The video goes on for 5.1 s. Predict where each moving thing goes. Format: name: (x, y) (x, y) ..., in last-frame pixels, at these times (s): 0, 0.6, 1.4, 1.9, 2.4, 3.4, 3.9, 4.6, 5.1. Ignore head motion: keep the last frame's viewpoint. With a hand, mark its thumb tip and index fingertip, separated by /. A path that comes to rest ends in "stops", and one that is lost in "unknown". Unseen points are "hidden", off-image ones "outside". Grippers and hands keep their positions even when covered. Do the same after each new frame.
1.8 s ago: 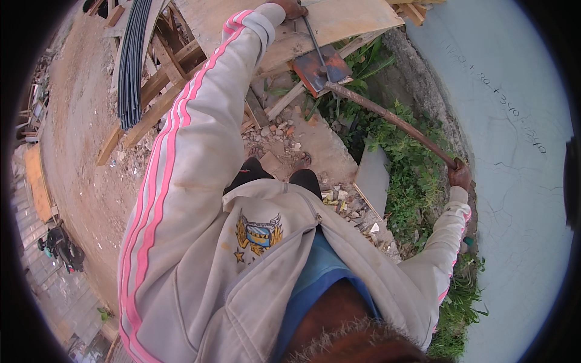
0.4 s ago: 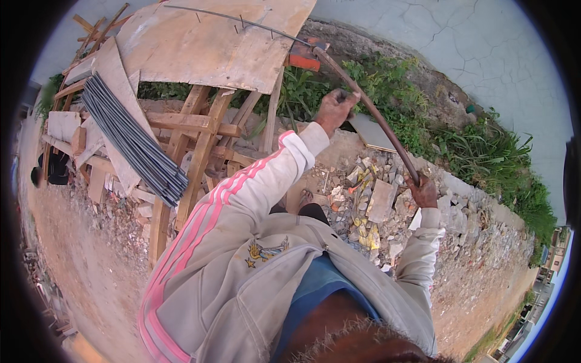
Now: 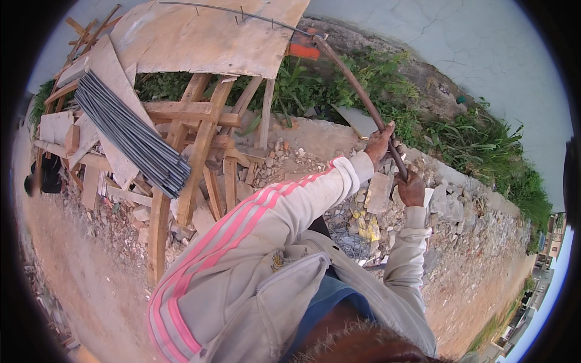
rusty rebar bending lever: (370, 107) (364, 120) (362, 133) (322, 138) (316, 140) (257, 147) (335, 161) (363, 149) (382, 102)
left hand: (390, 122)/(390, 136) (380, 124)/(378, 137) (372, 126)/(371, 143) (335, 136)/(334, 149) (312, 140)/(324, 154) (258, 151)/(263, 157) (325, 157)/(329, 162) (302, 47)/(295, 27) (300, 46)/(299, 39)
right hand: (394, 175)/(399, 174) (384, 179)/(383, 190) (386, 217)/(383, 228) (321, 230)/(315, 245) (312, 229)/(307, 243) (223, 212)/(221, 213) (303, 247)/(309, 249) (363, 176)/(362, 180) (385, 127)/(385, 134)

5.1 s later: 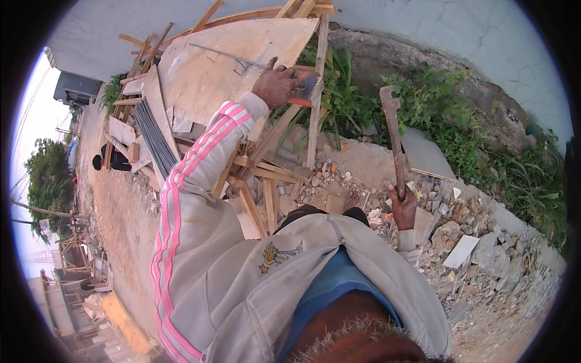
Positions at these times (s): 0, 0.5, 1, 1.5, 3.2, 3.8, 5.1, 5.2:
rusty rebar bending lever: (397, 154) (400, 138) (401, 137) (390, 130) hidden (375, 82) (338, 93) (339, 91)
single steel rebar rod: (245, 61) (243, 59) (239, 62) (244, 48) outside (318, 76) (312, 85) (315, 85)
left hand: (296, 95)/(300, 85) (297, 91)/(294, 86) (312, 90)/(312, 81) (340, 52)/(340, 40) unknown
right hand: (390, 187)/(393, 193) (386, 170)/(389, 179) (386, 170)/(389, 178) (369, 162)/(374, 168) outside (378, 106)/(386, 112) (348, 109)/(356, 106) (348, 108)/(357, 105)

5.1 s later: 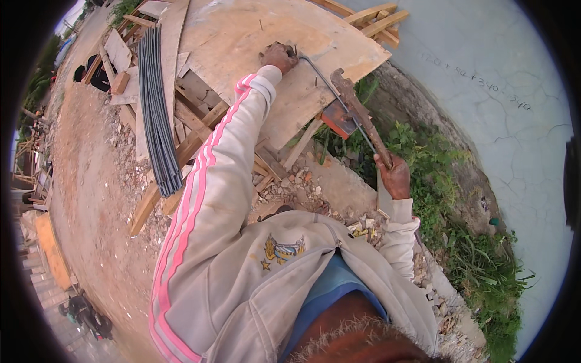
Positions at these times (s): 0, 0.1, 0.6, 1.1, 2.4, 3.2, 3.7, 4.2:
rusty rebar bending lever: (372, 134) (374, 132) (385, 136) (412, 157) (408, 133) (413, 158) (400, 177) (381, 188)
single steel rebar rod: (345, 105) (347, 107) (360, 121) (373, 139) (374, 142) (375, 155) (361, 166) (345, 163)
left hand: (296, 61)/(292, 57) (296, 59)/(291, 55) (303, 57)/(300, 49) (301, 58)/(298, 53) (296, 53)/(295, 50) (301, 43)/(300, 42) (307, 40)/(308, 39) (305, 45)/(304, 42)
right hand: (375, 156)/(380, 153) (375, 154)/(381, 152) (385, 160)/(393, 157) (418, 174)/(428, 173) (423, 140)/(424, 134) (416, 177)/(422, 176) (396, 201)/(405, 201) (371, 200)/(386, 207)

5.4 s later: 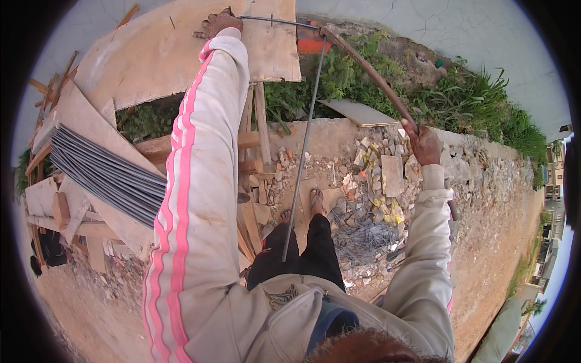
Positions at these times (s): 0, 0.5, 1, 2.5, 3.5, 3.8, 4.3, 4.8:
rusty rebar bending lever: (386, 89) (377, 93) (374, 92) (359, 63) (341, 20) (342, 14) (346, 20) (345, 20)
single steel rebar rod: (316, 86) (302, 94) (299, 94) (325, 45) (328, 31) stops
left hand: (234, 20)/(228, 13) (230, 13)/(223, 15) (230, 13)/(221, 16) (281, 8)/outside (264, 69)/(252, 76) (278, 77)/(260, 80) (273, 92)/(280, 103) (270, 97)/(281, 107)
right hand: (402, 123)/(413, 136) (396, 128)/(405, 146) (393, 132)/(401, 147) (331, 89)/(329, 96) (372, 52)/(376, 56) (374, 43)/(378, 45) (373, 46)/(380, 49) (375, 47)/(383, 51)

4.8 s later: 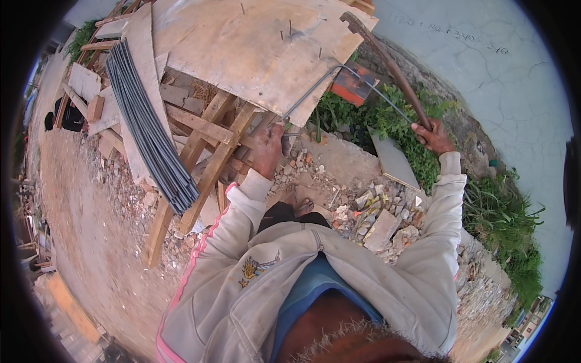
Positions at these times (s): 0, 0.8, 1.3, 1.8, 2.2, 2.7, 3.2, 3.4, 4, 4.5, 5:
rusty rebar bending lever: (401, 82) (383, 73) (398, 85) (419, 107) (412, 106) (416, 100) (415, 95) (416, 93) (415, 95) (417, 98) (418, 126)
single steel rebar rod: (372, 87) (361, 82) (365, 90) (362, 92) (362, 91) (365, 92) (365, 92) (365, 93) (365, 92) (364, 90) (366, 95)
left hand: (279, 123)/(285, 135) (312, 64)/(308, 55) (307, 65)/(303, 56) (309, 65)/(306, 55) (310, 65)/(306, 57) (311, 67)/(310, 58) (311, 68)/(311, 58) (310, 68)/(311, 58) (314, 64)/(314, 56) (313, 62)/(313, 56) (312, 59)/(313, 55)
right hand: (412, 125)/(419, 131) (396, 114)/(402, 121) (411, 120)/(411, 121) (437, 131)/(443, 133) (439, 123)/(441, 116) (444, 104)/(445, 102) (440, 91)/(445, 93) (438, 88)/(445, 91) (436, 92)/(444, 95) (438, 95)/(444, 98) (441, 144)/(445, 143)

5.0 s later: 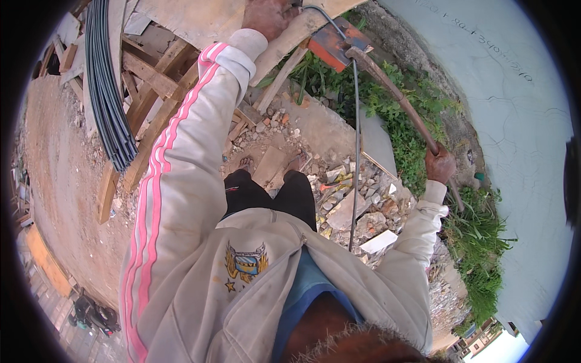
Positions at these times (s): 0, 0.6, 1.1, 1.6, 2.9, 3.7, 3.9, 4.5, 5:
rusty rebar bending lever: (410, 113) (415, 143) (411, 138) (405, 134) (376, 163) (379, 160) (372, 166) (358, 172) (376, 164)
left hand: (295, 9)/(297, 5) (305, 5)/(306, 1) (307, 12)/(310, 2) (303, 9)/(304, 1) (308, 10)/(310, 4) (310, 12)/(311, 7) (309, 11)/(311, 6) (312, 9)/(316, 4) (314, 9)/(313, 4)
right hand: (431, 142)/(436, 142) (420, 175)/(430, 179) (418, 178)/(425, 184) (413, 175)/(420, 178) (368, 190)/(378, 204) (370, 193)/(380, 201) (361, 191)/(370, 202) (343, 191)/(354, 205) (359, 192)/(369, 199)

